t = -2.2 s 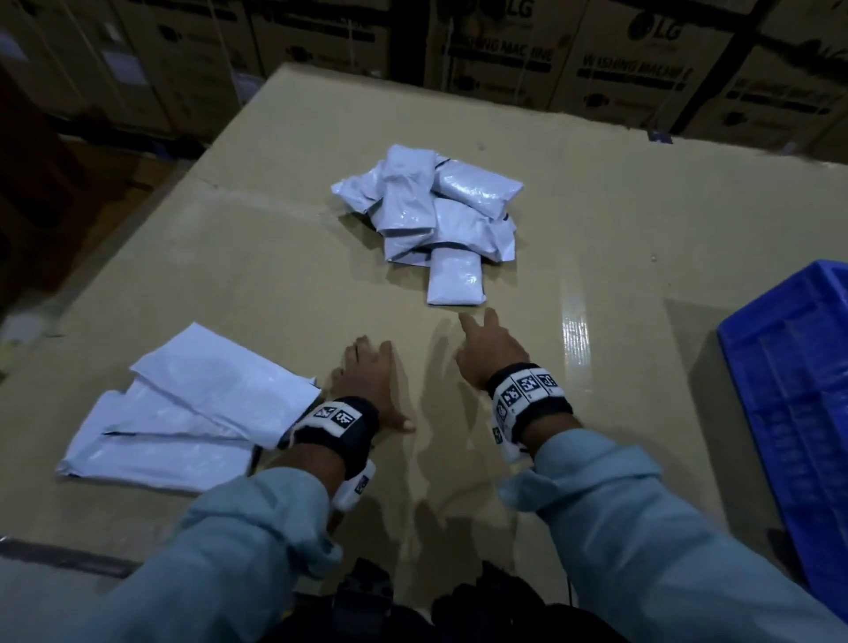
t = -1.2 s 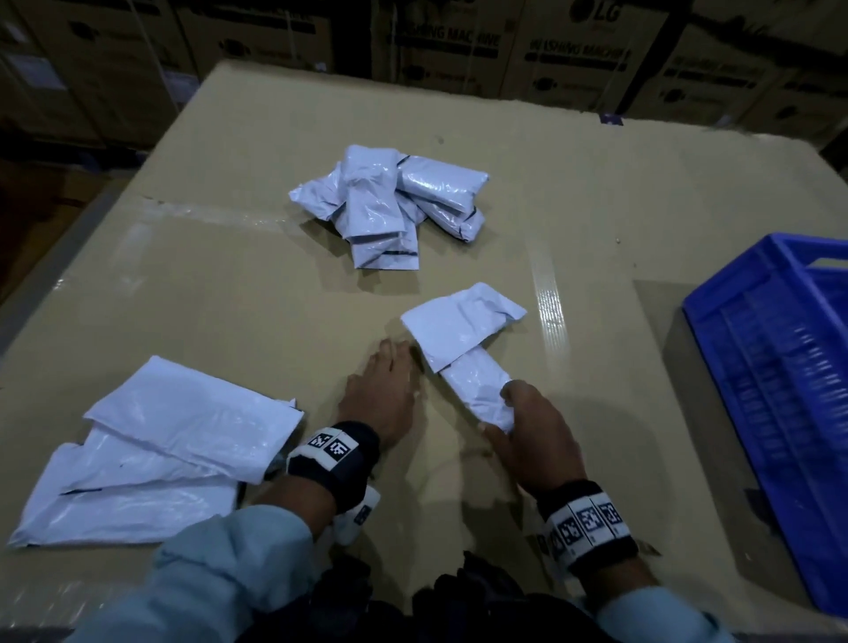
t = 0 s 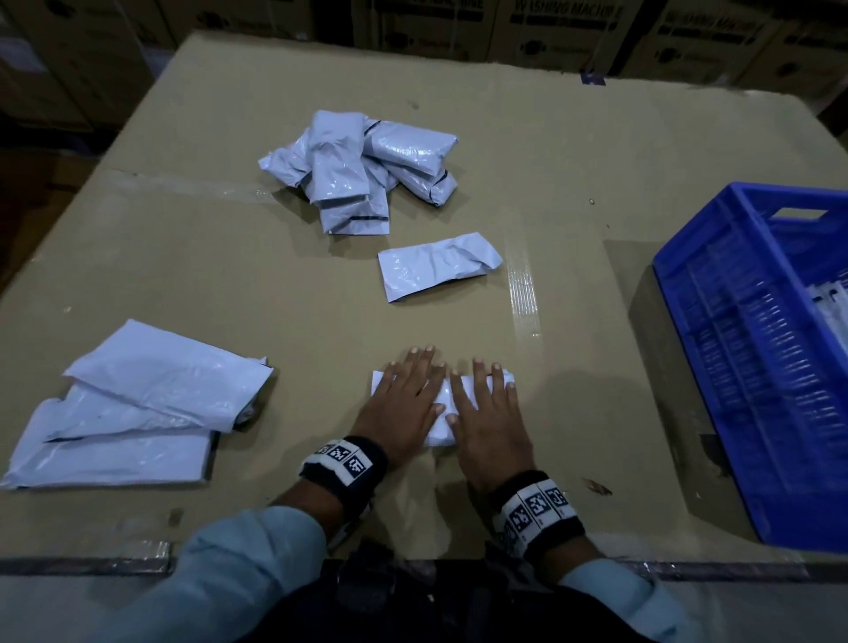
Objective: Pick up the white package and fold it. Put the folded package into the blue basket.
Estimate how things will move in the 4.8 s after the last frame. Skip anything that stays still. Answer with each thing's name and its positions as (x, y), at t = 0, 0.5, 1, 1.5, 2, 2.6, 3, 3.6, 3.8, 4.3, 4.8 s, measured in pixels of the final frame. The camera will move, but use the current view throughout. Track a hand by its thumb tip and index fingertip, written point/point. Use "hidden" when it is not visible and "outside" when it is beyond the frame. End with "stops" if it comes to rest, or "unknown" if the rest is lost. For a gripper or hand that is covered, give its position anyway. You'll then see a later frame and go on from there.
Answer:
white plastic mailer package: (443, 407) (441, 410) (441, 409) (438, 413) (435, 415) (445, 421) (505, 456) (744, 364) outside outside outside
left hand: (436, 405)/(435, 371) (431, 402)/(427, 368) (434, 400)/(423, 360) (424, 421)/(440, 388) (406, 420)/(372, 372) (407, 427)/(390, 391) (462, 436)/(427, 380) (662, 310)/(656, 303) (818, 255)/(821, 177) outside outside
right hand: (457, 410)/(461, 376) (455, 415)/(458, 381) (455, 414)/(459, 373) (456, 418)/(463, 383) (472, 410)/(501, 374) (470, 427)/(496, 383) (514, 475)/(544, 429) (748, 417)/(764, 425) outside outside outside

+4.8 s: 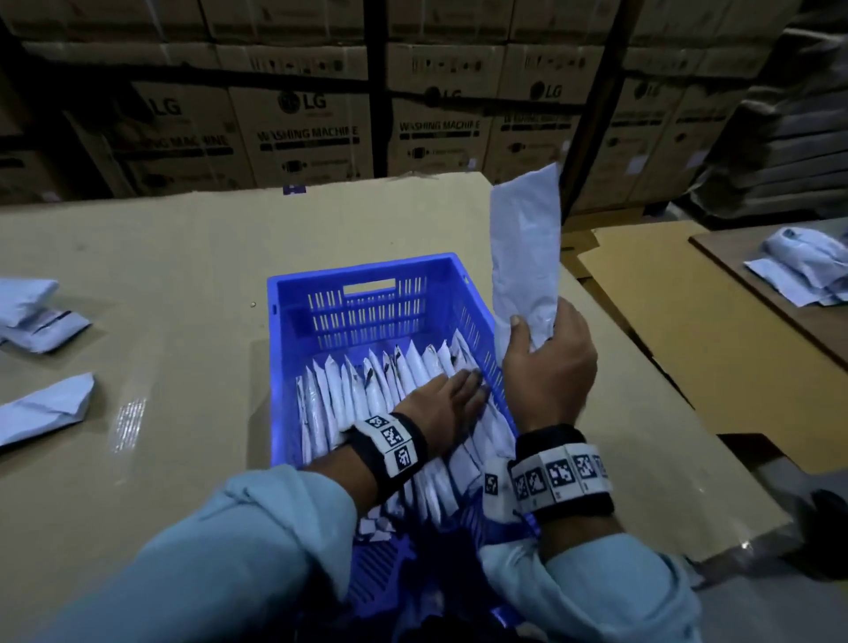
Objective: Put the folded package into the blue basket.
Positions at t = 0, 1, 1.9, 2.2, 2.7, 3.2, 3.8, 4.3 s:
white plastic mailer package: (525, 259) (449, 354) (446, 409) (447, 404) (446, 403) hidden hidden hidden
left hand: (456, 426)/(449, 407) (429, 443)/(447, 424) (401, 435)/(442, 371) (415, 444)/(438, 382) (415, 446)/(448, 392) (307, 365)/(373, 324) outside outside
right hand: (522, 318)/(544, 310) (479, 397)/(481, 374) (461, 430)/(458, 398) (463, 436)/(470, 414) (466, 433)/(470, 429) (453, 395)/(462, 388) (23, 470)/(62, 459) outside

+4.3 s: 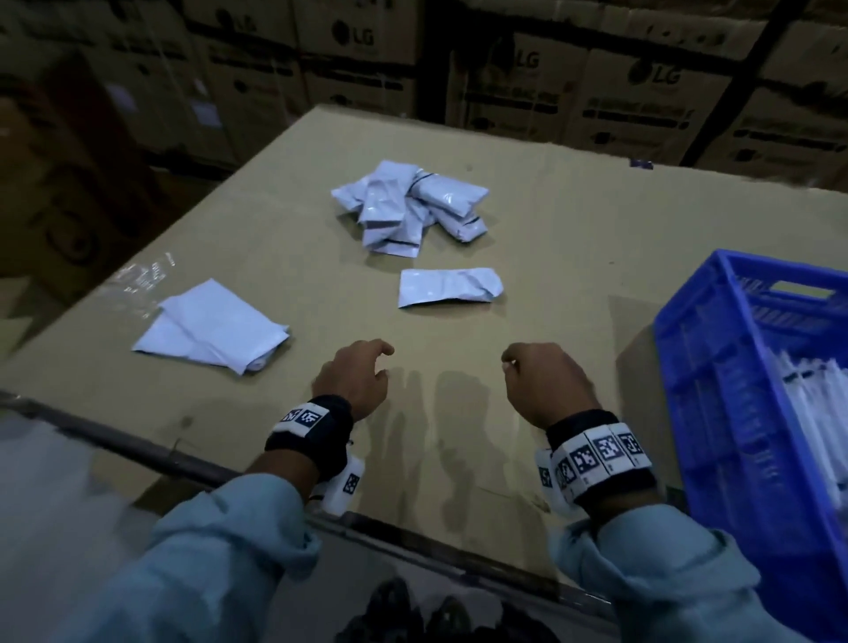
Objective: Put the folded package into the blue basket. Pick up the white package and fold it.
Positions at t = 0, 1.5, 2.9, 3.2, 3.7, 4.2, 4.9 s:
white plastic mailer package: (449, 285) (453, 351) (455, 393) (453, 393) (456, 390) (450, 392) (620, 331)
left hand: (384, 373)/(391, 353) (377, 354)/(380, 302) (391, 394)/(417, 371) (392, 392)/(415, 367) (412, 378)/(409, 354) (408, 381)/(393, 338) (623, 262)/(614, 263)
right hand: (513, 364)/(508, 369) (413, 399)/(425, 393) (433, 387)/(466, 366) (436, 388)/(480, 366) (436, 390)/(470, 368) (446, 389)/(481, 375) (682, 341)/(719, 350)

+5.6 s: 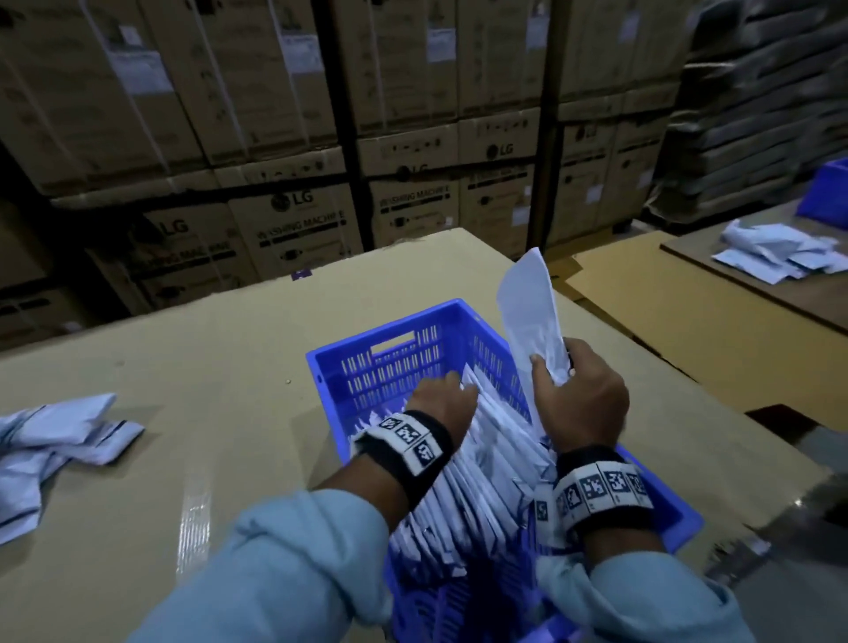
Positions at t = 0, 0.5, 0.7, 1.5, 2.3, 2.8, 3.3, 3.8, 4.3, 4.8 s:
white plastic mailer package: (534, 329) (517, 336) (495, 361) (484, 426) (488, 418) hidden hidden hidden hidden hidden
left hand: (448, 414)/(464, 388) (497, 462)/(512, 432) (490, 462)/(502, 434) (462, 456)/(488, 398) (458, 419)/(472, 374) (297, 397)/(283, 350) (9, 577)/outside outside outside outside
right hand: (542, 360)/(553, 360) (526, 368)/(541, 366) (508, 392)/(526, 387) (512, 446)/(501, 431) (488, 429)/(503, 430) (468, 407)/(483, 410) (165, 499)/(214, 496) outside outside outside

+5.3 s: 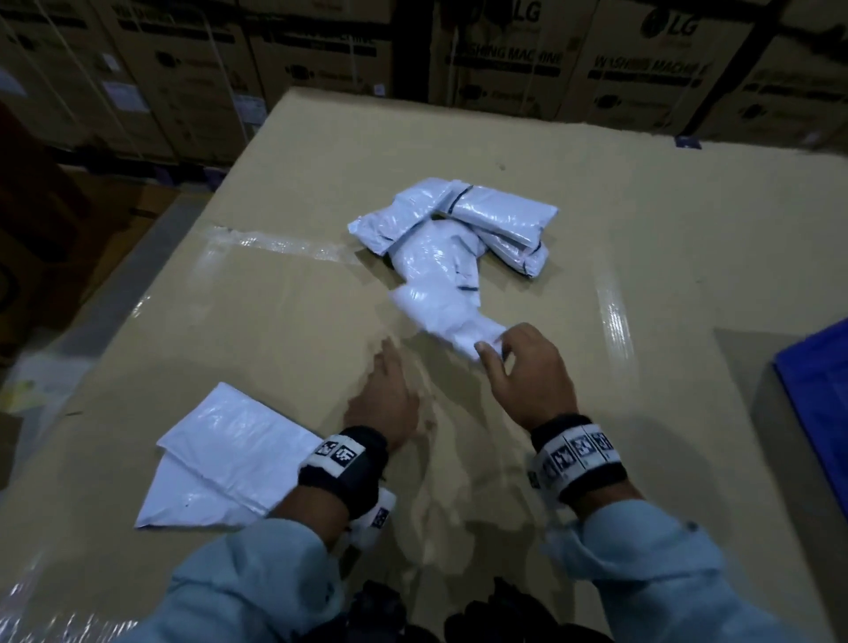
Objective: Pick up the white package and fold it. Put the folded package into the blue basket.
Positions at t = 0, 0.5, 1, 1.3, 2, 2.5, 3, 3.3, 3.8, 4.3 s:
white plastic mailer package: (453, 320) (525, 484) (528, 509) (524, 509) (530, 512) (528, 520) (523, 521) (535, 545) (765, 580) outside
left hand: (420, 392)/(385, 337) (508, 475)/(488, 424) (515, 508)/(496, 459) (512, 502)/(496, 451) (514, 501)/(478, 448) (503, 518)/(501, 468) (493, 521)/(449, 454) (524, 552)/(488, 484) (793, 599)/(777, 551) outside
right hand: (486, 343)/(506, 362) (569, 494)/(591, 517) (539, 526)/(544, 481) (540, 525)/(544, 478) (544, 530)/(565, 470) (537, 549)/(547, 489) (563, 550)/(611, 495) (564, 590)/(595, 510) outside outside

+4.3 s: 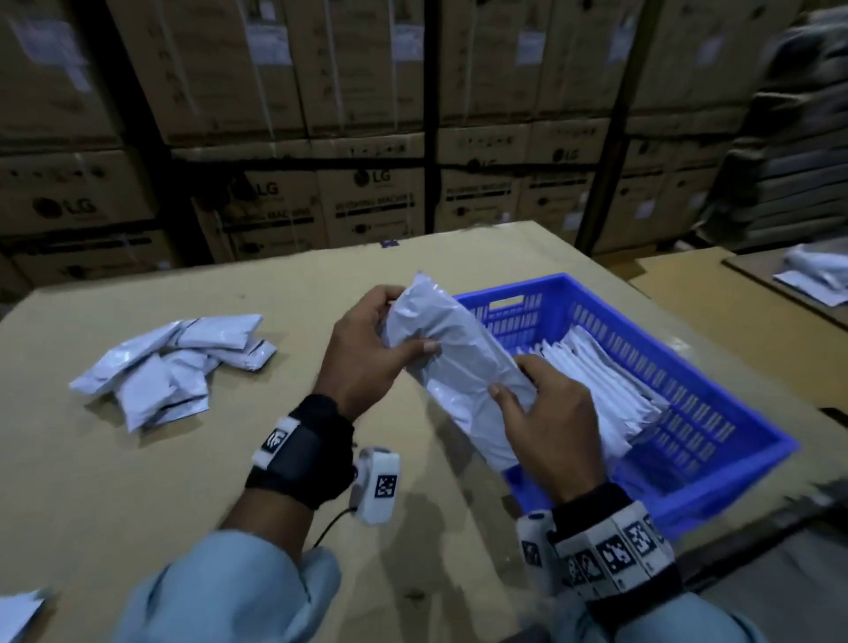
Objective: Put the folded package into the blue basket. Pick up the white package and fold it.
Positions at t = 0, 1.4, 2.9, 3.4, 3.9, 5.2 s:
white plastic mailer package: (458, 367) (612, 319) (590, 371) (593, 374) (596, 374) hidden
left hand: (439, 343)/(417, 306) (584, 391)/(575, 386) (571, 401)/(592, 343) unknown
right hand: (494, 387)/(507, 380) (634, 353)/(642, 341) (616, 391)/(596, 385) (612, 401)/(608, 403) (616, 403)/(614, 412) (342, 428)/(340, 416)

